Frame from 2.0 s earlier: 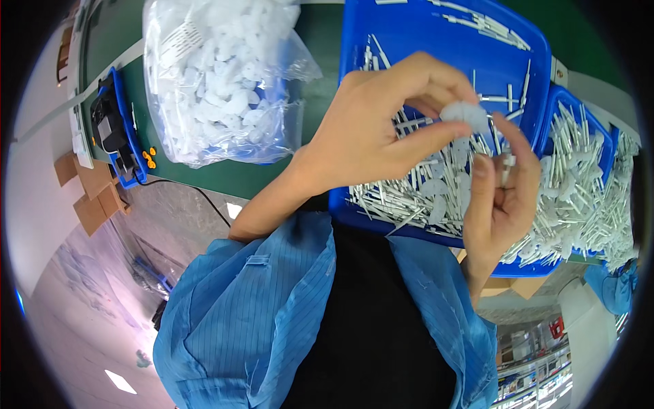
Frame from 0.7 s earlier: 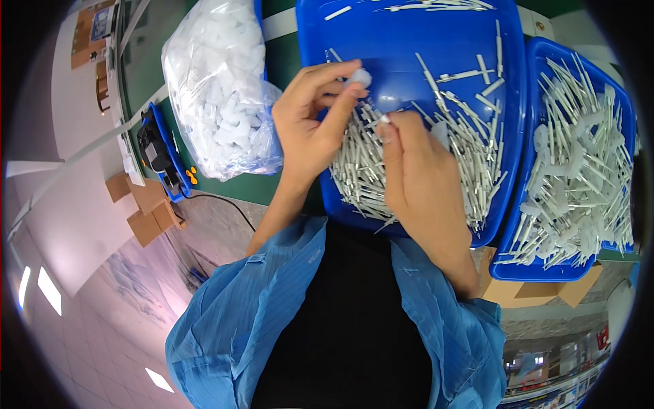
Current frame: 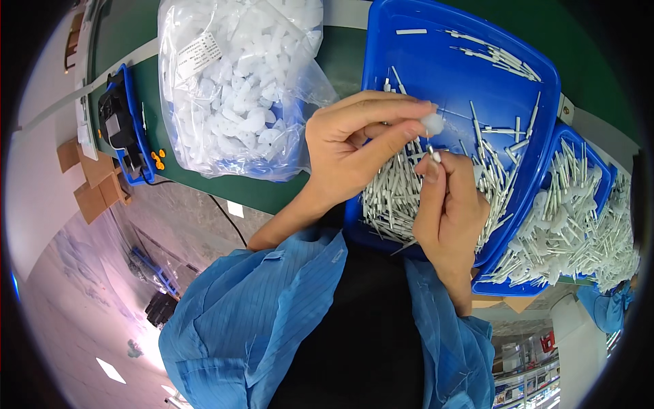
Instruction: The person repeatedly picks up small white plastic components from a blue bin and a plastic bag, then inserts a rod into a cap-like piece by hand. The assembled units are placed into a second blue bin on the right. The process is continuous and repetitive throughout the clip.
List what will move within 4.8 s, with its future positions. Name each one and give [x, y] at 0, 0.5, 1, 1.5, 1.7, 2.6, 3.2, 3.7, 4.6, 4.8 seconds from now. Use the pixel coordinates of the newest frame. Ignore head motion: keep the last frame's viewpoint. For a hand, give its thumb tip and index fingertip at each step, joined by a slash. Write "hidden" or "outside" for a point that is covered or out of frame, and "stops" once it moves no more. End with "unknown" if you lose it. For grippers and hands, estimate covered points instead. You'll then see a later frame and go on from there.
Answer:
white crescent plastic cap: [432, 124] [436, 127] [444, 136] [442, 136] [441, 141] [443, 164] [434, 185] [450, 177] [433, 154] [435, 126]
thin white rod: [436, 158] [449, 179] [446, 188] [452, 194] [446, 191] [451, 177] hidden hidden hidden [411, 168]
thin white rod: hidden hidden hidden hidden hidden hidden hidden hidden [493, 182] [459, 170]
left hand: [404, 127]/[417, 104] [413, 140]/[417, 115] [418, 136]/[426, 118] [415, 134]/[426, 115] [418, 139]/[428, 122] [425, 164]/[431, 148] [426, 207]/[439, 167] [433, 195]/[428, 187] [430, 169]/[431, 129] [416, 125]/[416, 96]
right hand: [425, 165]/[429, 160] [431, 169]/[436, 170] [425, 177]/[435, 176] [433, 180]/[440, 178] [426, 179]/[432, 177] [431, 186]/[438, 178] [419, 190]/[427, 165] [435, 200]/[438, 167] [475, 184]/[481, 175] [444, 176]/[443, 166]

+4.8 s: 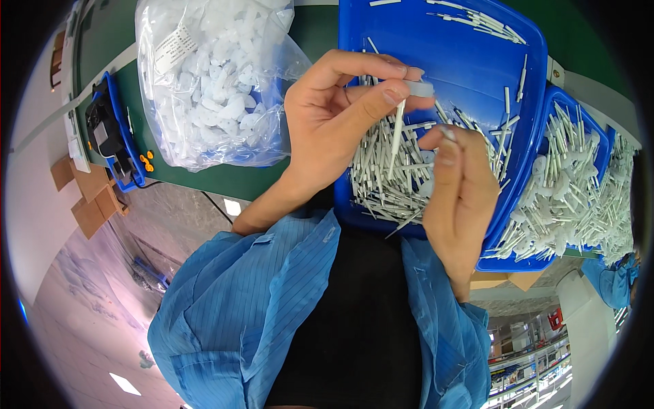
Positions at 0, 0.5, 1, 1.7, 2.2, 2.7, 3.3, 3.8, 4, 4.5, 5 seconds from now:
white crescent plastic cap: [417, 89] [413, 94] [418, 102] [425, 123] [426, 141] [430, 151] [429, 132] [439, 125] [445, 115] [438, 122] [438, 123]
thin white rod: [396, 135] [394, 148] [410, 153] [402, 170] [396, 183] hidden hidden hidden hidden hidden hidden
thin white rod: [450, 136] [445, 159] [441, 154] [438, 135] [438, 155] hidden hidden hidden hidden hidden hidden
left hand: [397, 90]/[393, 60] [388, 96]/[374, 73] [410, 124]/[407, 88] [411, 141]/[412, 104] [415, 160]/[415, 127] [420, 172]/[426, 138] [417, 147]/[411, 59] [406, 142]/[422, 89] [412, 139]/[426, 98] [416, 141]/[425, 91] [418, 135]/[403, 67]
right hand: [434, 143]/[432, 133] [420, 139]/[431, 134] [416, 140]/[424, 135] [426, 141]/[425, 129] [421, 150]/[430, 126] [424, 160]/[429, 139] [463, 126]/[470, 115] [445, 144]/[460, 108] [448, 142]/[460, 110] [442, 138]/[458, 113] [432, 151]/[453, 124]

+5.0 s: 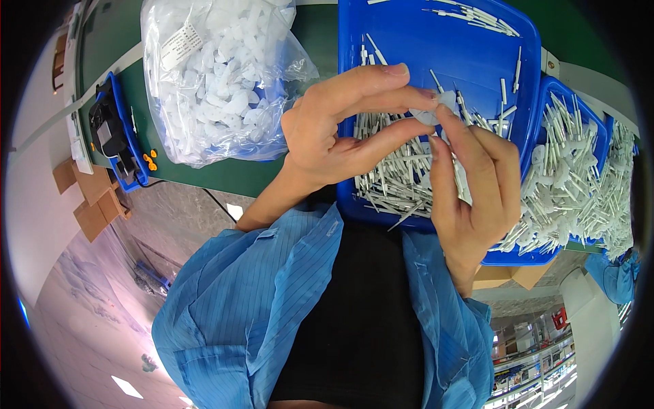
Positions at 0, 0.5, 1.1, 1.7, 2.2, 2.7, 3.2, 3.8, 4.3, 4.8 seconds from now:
white crescent plastic cap: [435, 108] [434, 112] [429, 87] [432, 99] [429, 108] [418, 123] [442, 160] [439, 150] [598, 248] hidden
thin white rod: hidden hidden [414, 134] [426, 138] [413, 160] [400, 166] hidden hidden hidden hidden
thin white rod: hidden hidden [482, 130] [443, 128] [437, 127] [433, 135] hidden hidden hidden hidden
left hand: [417, 124]/[398, 53] [411, 129]/[385, 57] [399, 82]/[405, 59] [401, 106]/[408, 89] [407, 118]/[401, 96] [409, 143]/[410, 107] [424, 176]/[420, 136] [422, 165]/[415, 156] [436, 158]/[442, 125] [427, 149]/[438, 128]
right hand: [431, 138]/[450, 109] [410, 182]/[428, 144] [454, 126]/[467, 110] [432, 135]/[432, 135] [424, 135]/[430, 127] [416, 149]/[409, 147] [409, 149]/[428, 140] [416, 154]/[429, 122] [608, 271]/[604, 244] [464, 126]/[470, 127]

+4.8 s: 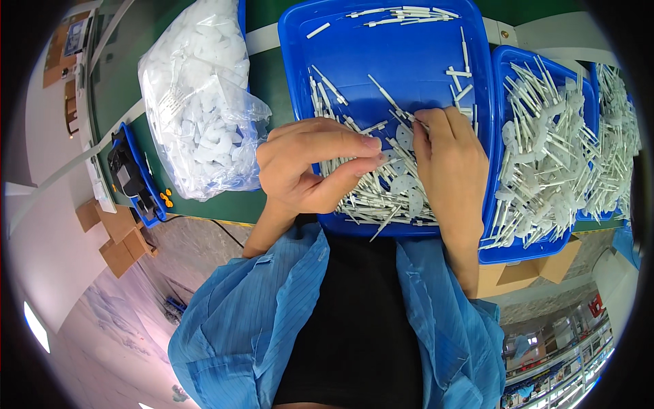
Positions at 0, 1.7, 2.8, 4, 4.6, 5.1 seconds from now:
white cap with three rods: hidden [353, 76] [372, 103] [375, 114] [375, 108] [370, 111]
left hand: [359, 155]/[361, 133] [342, 111]/[359, 79] [334, 116]/[361, 85] [337, 112]/[363, 83] [337, 110]/[361, 78] [325, 105]/[354, 76]
right hand: [424, 125]/[429, 125] [408, 127]/[415, 114] [435, 128]/[442, 119] [429, 150]/[436, 135] stops

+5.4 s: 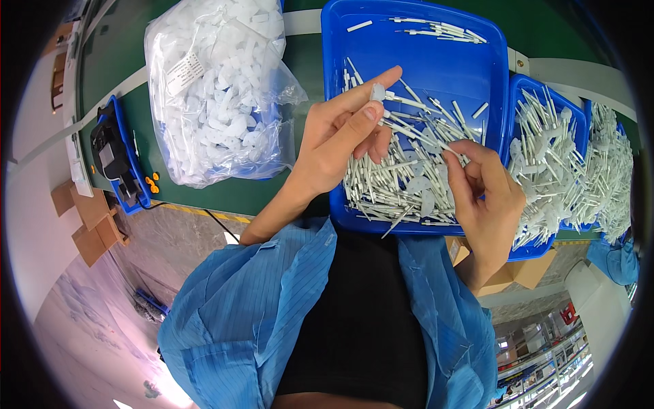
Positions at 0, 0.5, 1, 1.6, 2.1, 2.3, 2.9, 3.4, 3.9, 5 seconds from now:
white cap with three rods: [408, 116] [409, 120] [410, 123] [409, 126] [408, 126] [406, 125] [406, 126] [420, 139] stops
left hand: [377, 102]/[393, 78] [382, 106]/[397, 80] [382, 108]/[401, 82] [375, 101]/[401, 86] [370, 101]/[399, 86] [368, 98]/[397, 84] [372, 100]/[403, 88] [395, 128]/[422, 115] [397, 129]/[425, 119] [400, 133]/[410, 105]
right hand: [449, 160]/[460, 148] [451, 165]/[462, 153] [447, 165]/[458, 154] [446, 171]/[457, 160] [447, 175]/[459, 164] [449, 171]/[461, 160] [445, 174]/[458, 162] [432, 163]/[446, 152] [422, 165]/[446, 147] [415, 156]/[434, 150]

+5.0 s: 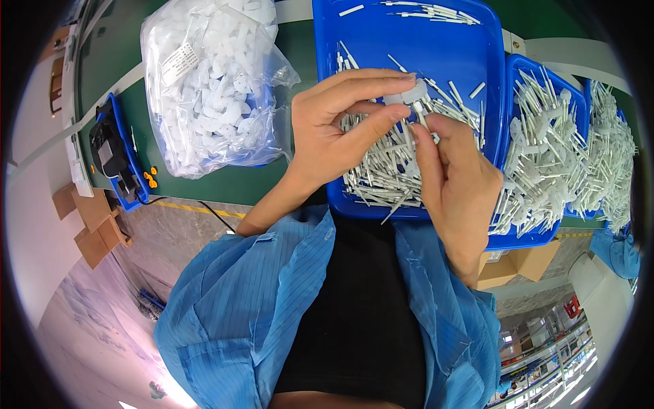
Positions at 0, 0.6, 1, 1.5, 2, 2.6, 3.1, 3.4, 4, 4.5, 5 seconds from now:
white cap with three rods: [414, 117] [432, 141] hidden hidden hidden hidden hidden hidden hidden hidden hidden
white crescent plastic cap: hidden hidden [433, 122] [419, 113] [409, 106] [404, 77] [406, 77] [414, 86] [413, 107] [424, 130] [409, 120]
thin white rod: hidden hidden hidden hidden [492, 103] [415, 105] [433, 129] [429, 123] [423, 123] hidden hidden
left hand: [395, 110]/[404, 81] [415, 145]/[423, 98] [358, 96]/[374, 60] [423, 133]/[423, 117] [419, 120]/[410, 101] [388, 90]/[395, 63] [387, 95]/[388, 73] [394, 104]/[393, 81] [396, 115]/[397, 95] [419, 162]/[417, 109] [407, 158]/[401, 109]
right hand: [412, 134]/[430, 127] [425, 153]/[436, 147] [598, 200]/[593, 197] [456, 84]/[460, 75] [477, 107]/[473, 101] [404, 117]/[410, 110] [410, 119]/[421, 116] [407, 122]/[417, 118] [410, 127]/[409, 121] [403, 145]/[407, 129] [397, 149]/[402, 128]

